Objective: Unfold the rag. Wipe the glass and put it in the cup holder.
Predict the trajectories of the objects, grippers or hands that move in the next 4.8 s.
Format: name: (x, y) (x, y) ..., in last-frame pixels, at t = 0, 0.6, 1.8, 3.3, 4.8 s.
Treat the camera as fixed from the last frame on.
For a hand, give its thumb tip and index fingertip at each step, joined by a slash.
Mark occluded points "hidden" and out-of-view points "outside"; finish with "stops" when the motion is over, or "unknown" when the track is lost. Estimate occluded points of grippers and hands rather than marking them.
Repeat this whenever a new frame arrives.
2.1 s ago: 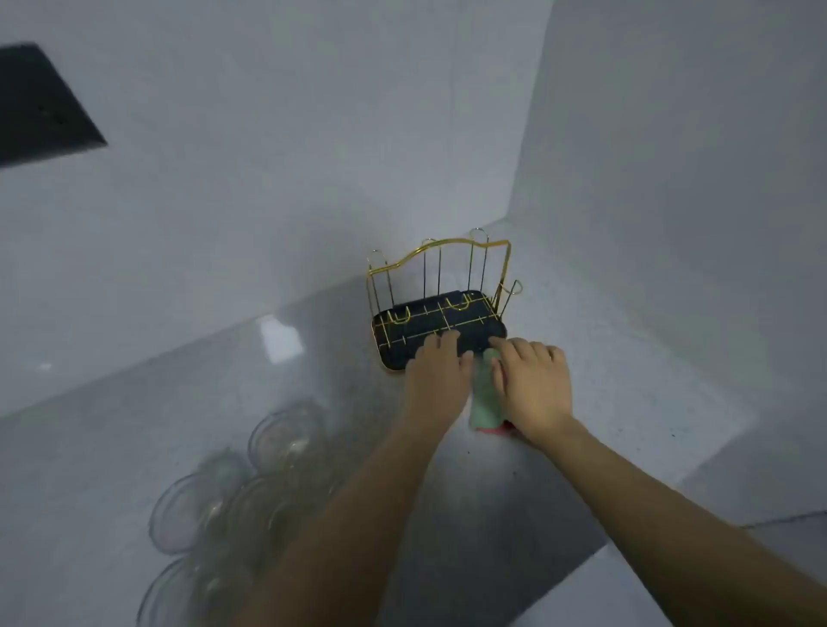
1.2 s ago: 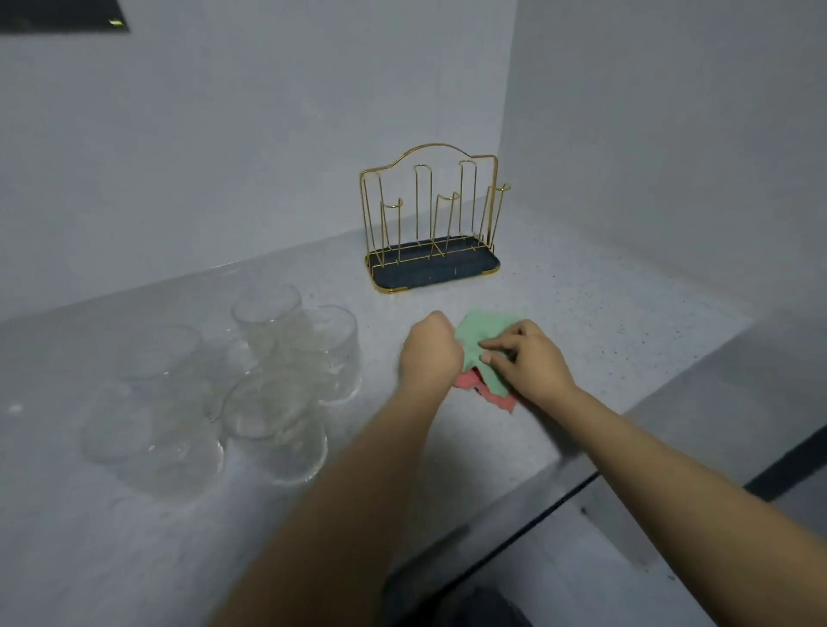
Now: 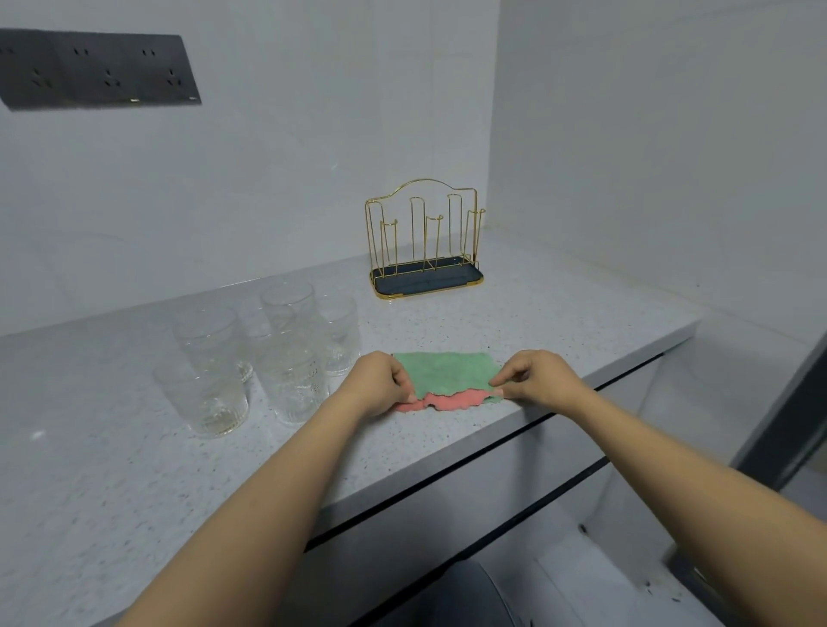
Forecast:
green and pink rag: (446, 379) (445, 353) (456, 357) (424, 362) (360, 352)
clear ribbed glass: (292, 379) (292, 379) (292, 379) (292, 379) (339, 373)
left hand: (408, 396)/(405, 394) (384, 304)/(399, 307) (418, 317)/(420, 323) (354, 327)/(355, 315) (313, 314)/(320, 328)
right hand: (493, 392)/(492, 386) (514, 297)/(505, 304) (498, 306)/(496, 310) (433, 315)/(438, 331) (359, 331)/(344, 333)

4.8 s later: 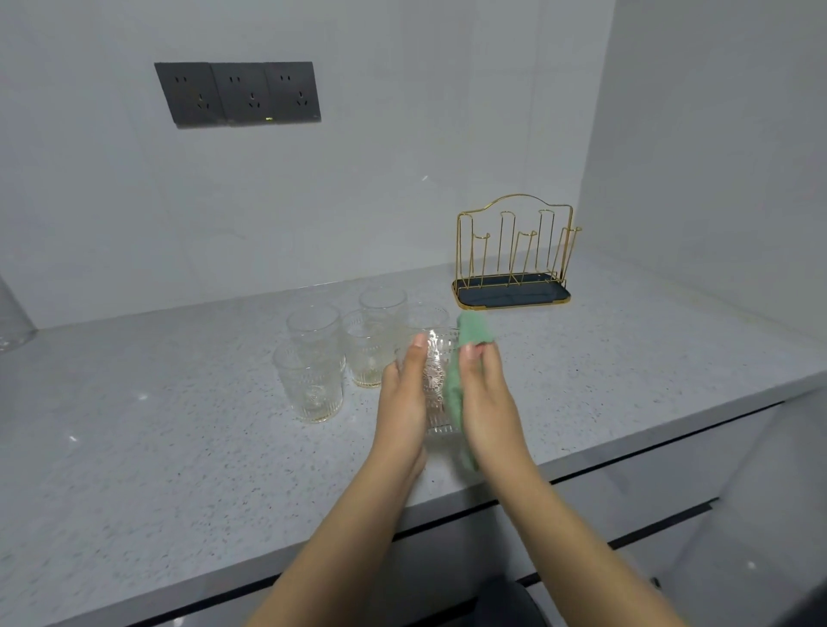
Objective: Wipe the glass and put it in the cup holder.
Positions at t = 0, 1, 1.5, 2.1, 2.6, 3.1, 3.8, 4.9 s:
green and pink rag: (465, 362) (459, 382) (467, 373) (469, 369) (477, 357) (462, 363) (473, 359) (438, 409)
clear ribbed glass: (435, 379) (434, 384) (442, 367) (449, 367) (448, 360) (446, 358) (443, 364) (435, 393)
left hand: (427, 322)/(421, 334) (436, 343)/(434, 345) (456, 353)/(427, 356) (454, 331)/(447, 344) (447, 322)/(436, 328) (440, 333)/(438, 337) (444, 354)/(442, 359) (436, 352)/(450, 389)
right hand: (468, 342)/(448, 342) (467, 351)/(455, 337) (480, 336)/(484, 321) (495, 330)/(498, 310) (503, 320)/(484, 314) (477, 334)/(481, 320) (492, 323)/(485, 311) (427, 445)/(404, 412)

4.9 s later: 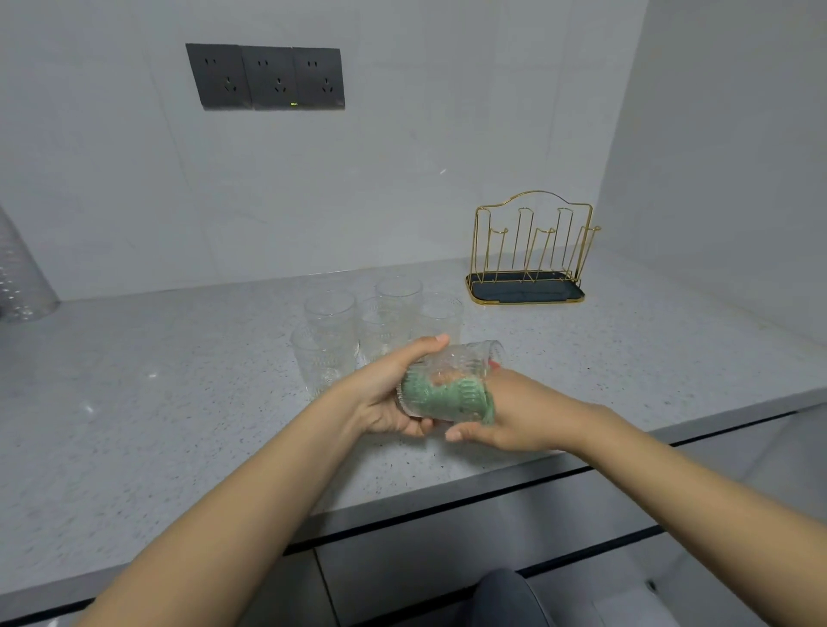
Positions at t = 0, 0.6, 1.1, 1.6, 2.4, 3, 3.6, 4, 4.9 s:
green and pink rag: (452, 397) (443, 383) (454, 370) (454, 375) (452, 375) (462, 373) (458, 375) (454, 389) (472, 358)
clear ribbed glass: (448, 383) (434, 374) (444, 364) (438, 373) (442, 373) (452, 372) (443, 365) (441, 381) (428, 359)
left hand: (455, 341)/(465, 378) (424, 336)/(448, 361) (425, 325)/(442, 344) (429, 336)/(426, 340) (429, 339)/(450, 354) (442, 339)/(452, 350) (436, 325)/(455, 350) (436, 345)/(457, 366) (444, 324)/(435, 328)
right hand: (440, 431)/(418, 398) (423, 408)/(408, 381) (433, 365)/(421, 354) (431, 368)/(417, 356) (434, 390)/(421, 372) (442, 390)/(425, 362) (440, 407)/(422, 375) (440, 427)/(428, 402) (476, 348)/(458, 324)

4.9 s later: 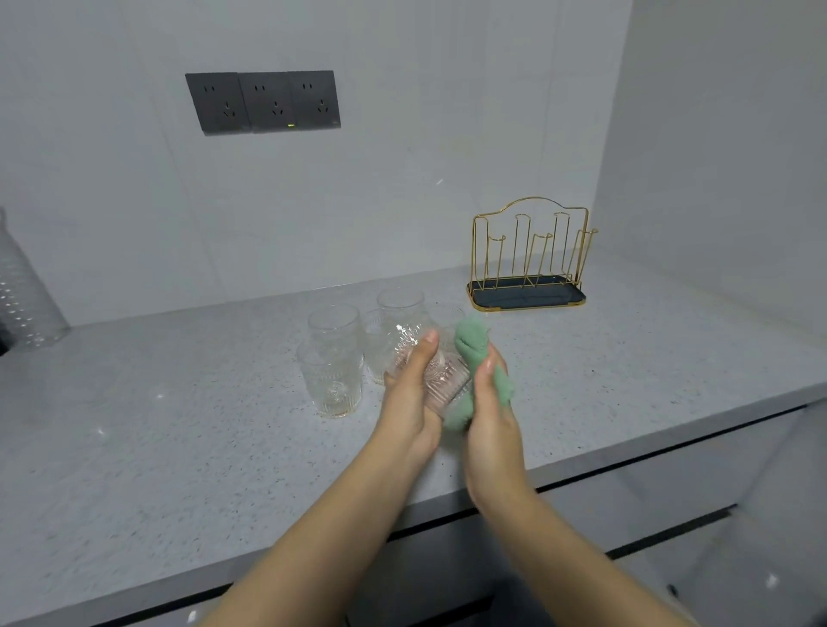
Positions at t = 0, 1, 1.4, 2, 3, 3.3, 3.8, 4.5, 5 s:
green and pink rag: (474, 366) (480, 329) (492, 356) (502, 334) (513, 322) (520, 309) (534, 251) (538, 245) (545, 268)
clear ribbed glass: (432, 368) (468, 395) (460, 398) (470, 363) (476, 346) (483, 331) (498, 257) (494, 218) (500, 252)
left hand: (446, 334)/(438, 338) (479, 357)/(447, 358) (448, 342)/(501, 385) (481, 360)/(452, 346) (459, 328)/(475, 354) (492, 340)/(457, 324) (509, 269)/(471, 251) (507, 210)/(475, 192) (515, 244)/(489, 223)
right hand: (478, 356)/(459, 333) (504, 300)/(463, 321) (507, 302)/(504, 355) (533, 286)/(503, 330) (536, 282)/(508, 314) (552, 271)/(524, 304) (572, 221)/(544, 251) (565, 220)/(538, 235) (569, 244)/(544, 259)

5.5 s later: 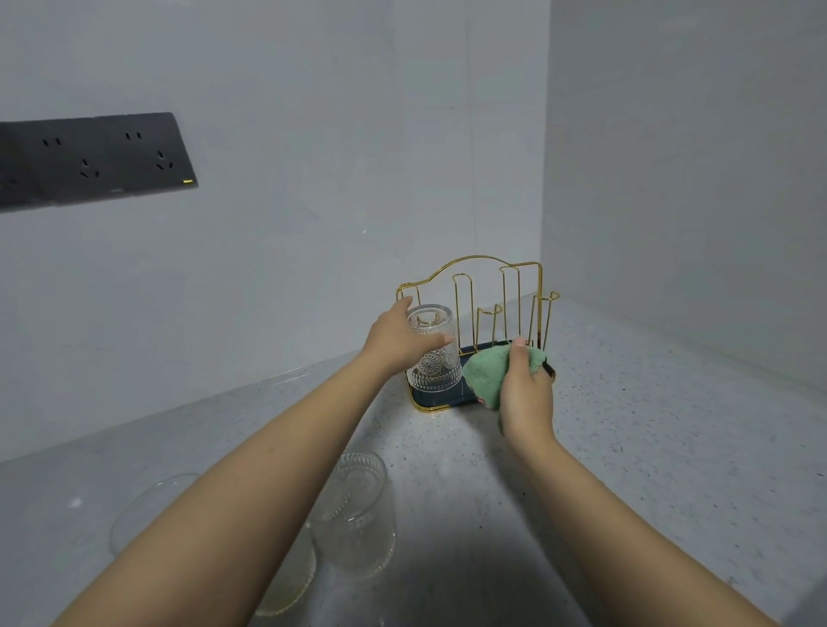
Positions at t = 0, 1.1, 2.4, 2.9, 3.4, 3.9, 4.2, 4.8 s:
green and pink rag: (495, 371) (470, 524) (454, 530) (423, 626) (465, 563) outside (456, 582) outside
clear ribbed glass: (433, 348) (424, 380) stops
clear ribbed glass: (353, 513) (347, 543) outside outside outside outside outside outside
left hand: (453, 334)/(408, 294) (382, 537)/(385, 439) (387, 572)/(377, 570) (365, 620)/(350, 558) outside/(402, 543) outside/(383, 537) outside/(378, 537) outside/(322, 527)
right hand: (518, 336)/(493, 358) (495, 462)/(456, 495) (464, 541)/(457, 457) outside/(408, 500) (475, 581)/(455, 474) outside/(431, 498) (439, 607)/(437, 487) outside/(446, 505)

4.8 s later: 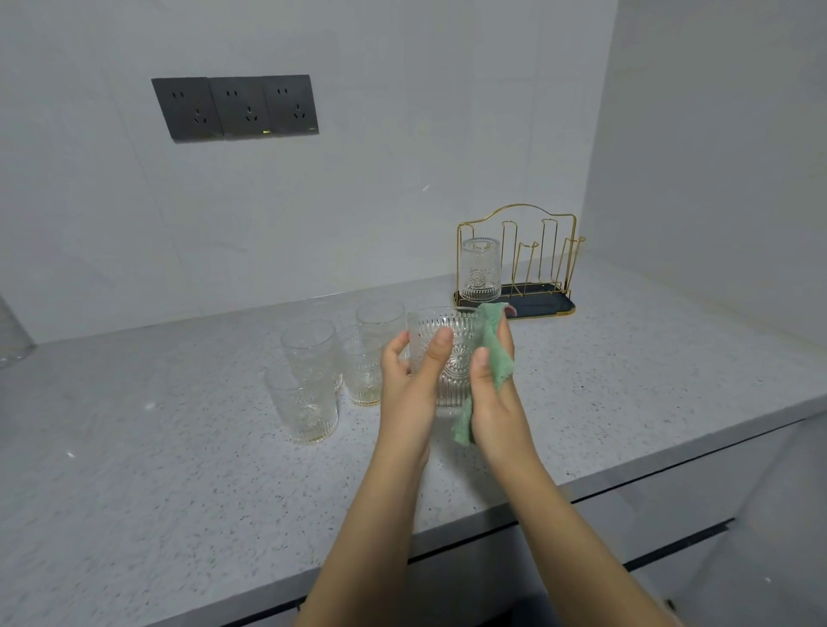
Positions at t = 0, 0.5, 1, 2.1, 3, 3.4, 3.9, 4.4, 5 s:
green and pink rag: (488, 346) (480, 343) (480, 343) (475, 398) (472, 371) (471, 375) (468, 358) (498, 272) (544, 192)
clear ribbed glass: (445, 359) (438, 355) (448, 362) (445, 400) (459, 373) (460, 371) (460, 354) (489, 270) (523, 228)
left hand: (455, 327)/(420, 325) (434, 311)/(417, 326) (444, 320)/(413, 328) (470, 376)/(488, 383) (437, 337)/(469, 361) (446, 335)/(471, 379) (448, 318)/(471, 345) (480, 243)/(499, 264) (508, 192)/(512, 234)
right hand: (475, 345)/(493, 304) (470, 337)/(480, 300) (487, 324)/(471, 309) (479, 447)/(444, 423) (450, 382)/(435, 371) (452, 406)/(433, 388) (459, 389)/(447, 377) (482, 285)/(465, 286) (522, 199)/(516, 200)

